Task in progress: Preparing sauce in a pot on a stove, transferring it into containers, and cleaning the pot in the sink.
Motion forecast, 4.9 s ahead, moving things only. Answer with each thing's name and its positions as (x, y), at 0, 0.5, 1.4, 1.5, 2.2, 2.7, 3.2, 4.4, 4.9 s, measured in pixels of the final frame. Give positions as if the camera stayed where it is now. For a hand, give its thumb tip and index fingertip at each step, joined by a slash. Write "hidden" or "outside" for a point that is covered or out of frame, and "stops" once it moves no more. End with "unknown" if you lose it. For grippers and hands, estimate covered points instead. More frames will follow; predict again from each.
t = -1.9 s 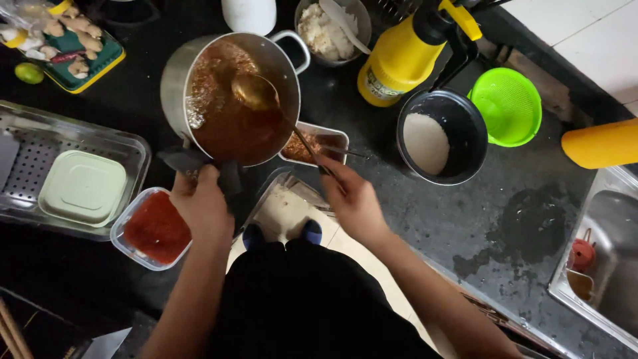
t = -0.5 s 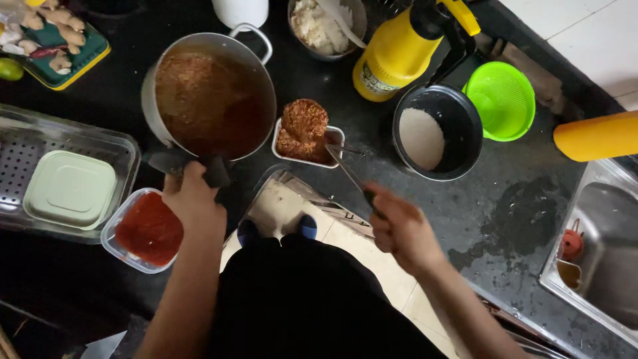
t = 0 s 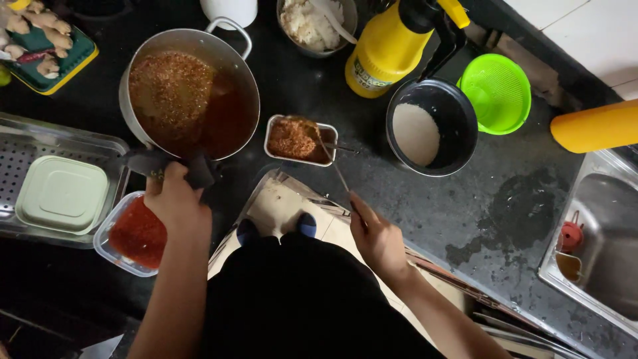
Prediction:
metal two-handled pot: (191, 96) (199, 106) (195, 113) (195, 113) (194, 112) (188, 111) (191, 111) (188, 115) (188, 115)
metal ladle with black handle: (332, 166) (298, 144) (238, 146) stops
dark gray cloth: (174, 166) (182, 176) (185, 175) (186, 176) (189, 175) (180, 177) (184, 175) (179, 187) (183, 184)
small metal spoon: (333, 147) (333, 147) (319, 136) (312, 132) (316, 154) (317, 154) (311, 150) (332, 150) (337, 164)
left hand: (181, 165)/(172, 154) (185, 174)/(177, 166) (185, 172)/(188, 170) (185, 173)/(189, 170) (186, 171)/(188, 167) (178, 172)/(182, 170) (180, 172)/(184, 172) (168, 178)/(181, 176) (176, 175)/(186, 175)
right hand: (353, 215)/(353, 193) (342, 200)/(333, 180) (334, 139)/(332, 134) (328, 135)/(325, 129) (338, 155)/(331, 151) (340, 160)/(332, 159) (327, 159)/(321, 155) (351, 159)/(349, 148) (346, 174)/(357, 152)

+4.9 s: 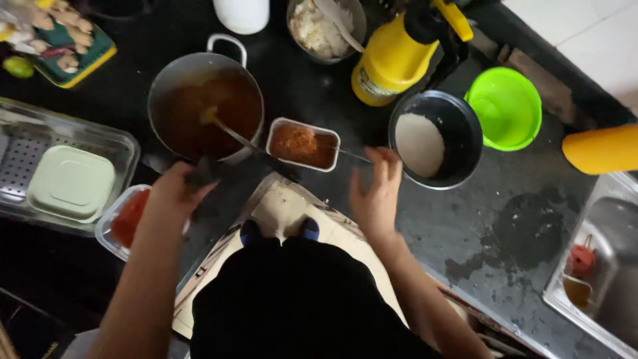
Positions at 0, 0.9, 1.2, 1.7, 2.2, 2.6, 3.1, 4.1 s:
metal two-handled pot: (205, 108) (217, 99) (192, 101) (215, 91) (193, 88) (208, 105) (219, 103) (230, 99)
metal ladle with black handle: (246, 144) (210, 139) (259, 129) (190, 143) (216, 106) (240, 155) (247, 130) (245, 158)
dark gray cloth: (196, 174) (203, 192) (176, 195) (185, 183) (163, 183) (161, 187) (169, 182) (189, 176)
left hand: (191, 165)/(200, 166) (204, 190)/(204, 182) (178, 192)/(180, 191) (209, 188)/(210, 182) (168, 184)/(162, 183) (164, 188)/(165, 178) (171, 183)/(171, 177) (194, 179)/(194, 166)
right hand: (353, 173)/(364, 152) (252, 201)/(244, 165) (276, 184)/(271, 159) (210, 192)/(215, 153) (259, 176)/(244, 141) (289, 190)/(259, 162) (282, 183)/(258, 150) (284, 203)/(278, 182)

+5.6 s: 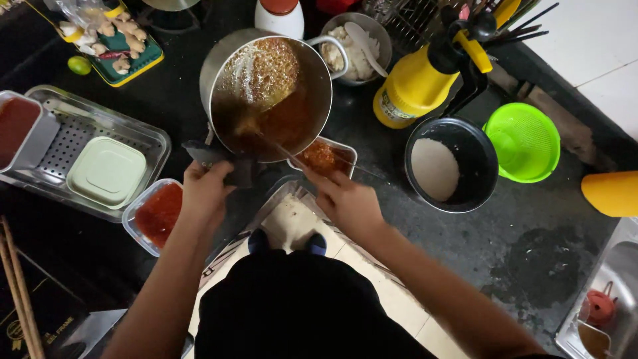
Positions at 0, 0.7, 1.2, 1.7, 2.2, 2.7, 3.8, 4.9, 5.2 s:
metal two-handled pot: (267, 97) (275, 105) (269, 102) (257, 100) (264, 104) (263, 107) (266, 101) (240, 92) (247, 99)
metal ladle with black handle: (283, 152) (300, 152) (309, 164) (320, 170) (321, 163) (319, 139) (328, 155) (358, 173) (348, 159)
dark gray cloth: (221, 162) (220, 165) (214, 161) (214, 160) (222, 160) (224, 162) (236, 165) (220, 158) (222, 163)
left hand: (228, 164)/(227, 154) (228, 165)/(228, 155) (220, 163)/(220, 154) (224, 163)/(223, 154) (230, 164)/(230, 158) (231, 168)/(231, 162) (244, 169)/(245, 163) (227, 159)/(223, 147) (229, 165)/(226, 155)
right hand: (324, 195)/(312, 170) (344, 193)/(329, 171) (352, 200)/(336, 178) (355, 214)/(344, 188) (354, 199)/(342, 175) (346, 174)/(346, 158) (359, 166)/(363, 173) (376, 208)/(375, 195) (382, 191)/(369, 186)

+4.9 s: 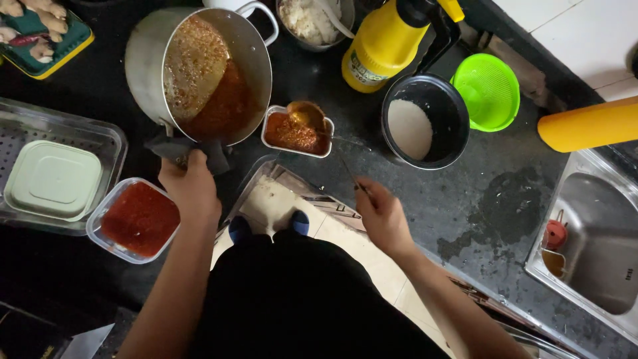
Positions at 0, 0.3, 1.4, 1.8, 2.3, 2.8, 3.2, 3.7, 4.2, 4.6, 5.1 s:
metal two-handled pot: (204, 77) (213, 84) (224, 87) (218, 88) (196, 80) (198, 82) (218, 86) (224, 86) (219, 86) stops
metal ladle with black handle: (340, 159) (329, 146) (253, 150) (304, 148) (324, 159) (330, 150) (281, 119) (276, 120) (273, 124) (273, 128) (257, 149)
dark gray cloth: (188, 153) (192, 157) (203, 162) (201, 162) (186, 155) (187, 158) (197, 162) stops
left hand: (197, 153)/(191, 140) (201, 159)/(196, 149) (215, 163)/(213, 157) (212, 163)/(206, 154) (197, 155)/(190, 148) (196, 159)/(186, 150) (204, 162)/(198, 154) (209, 164)/(204, 158) stops
right hand: (360, 194)/(358, 180) (366, 178)/(352, 173) (293, 164)/(297, 168) (341, 167)/(340, 170) (342, 198)/(344, 180) (362, 191)/(355, 185) (314, 172)/(308, 146) (305, 163)/(303, 136) (318, 175)/(297, 139) (303, 176)/(291, 144) (284, 188)/(282, 171)

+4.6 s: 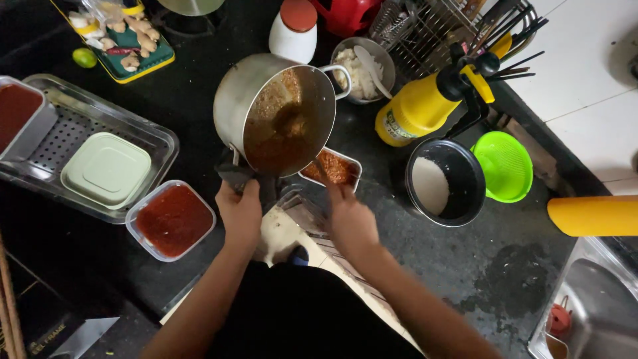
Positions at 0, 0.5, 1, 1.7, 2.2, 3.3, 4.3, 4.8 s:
metal two-handled pot: (278, 116) (276, 113) (270, 108) (286, 122) (272, 111) (265, 110) (269, 112) (271, 116)
metal ladle with black handle: (315, 160) (299, 176) (301, 147) (330, 110) (282, 164) (274, 121) (279, 159) (306, 175)
dark gray cloth: (245, 178) (241, 179) (239, 180) (249, 187) (231, 179) (233, 183) (226, 185) (222, 183)
left hand: (254, 183)/(254, 174) (253, 181)/(252, 175) (248, 181)/(243, 174) (255, 190)/(257, 188) (240, 183)/(239, 178) (243, 187)/(240, 180) (235, 187)/(233, 176) (233, 186)/(230, 179)
right hand: (335, 207)/(329, 176) (318, 215)/(318, 200) (321, 205)/(319, 188) (352, 115)/(342, 108) (303, 205)/(293, 172) (279, 165)/(283, 138) (306, 191)/(299, 172) (334, 213)/(321, 190)

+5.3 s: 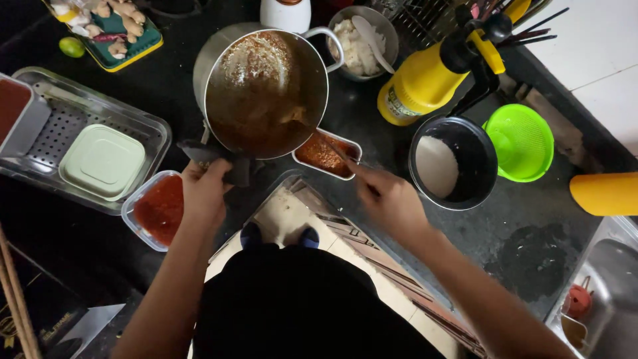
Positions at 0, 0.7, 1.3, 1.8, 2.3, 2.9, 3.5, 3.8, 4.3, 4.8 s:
metal two-handled pot: (263, 92) (270, 96) (267, 97) (270, 99) (259, 96) (262, 104) (239, 94) (238, 92) (249, 97) (270, 97)
metal ladle with black handle: (331, 146) (324, 156) (332, 136) (323, 121) (287, 155) (292, 158) (356, 175) (363, 172) (343, 150) (293, 167)
dark gray cloth: (215, 160) (226, 159) (223, 157) (226, 157) (224, 154) (223, 166) (217, 161) (216, 159) (220, 168) (224, 169)
right hand: (360, 191)/(349, 164) (351, 188)/(340, 169) (362, 170)/(355, 153) (344, 151)/(347, 140) (312, 179)/(308, 179) (326, 170)/(322, 173) (373, 213)/(372, 200) (379, 215)/(379, 202) (380, 193)/(363, 185) (319, 196)/(315, 183)

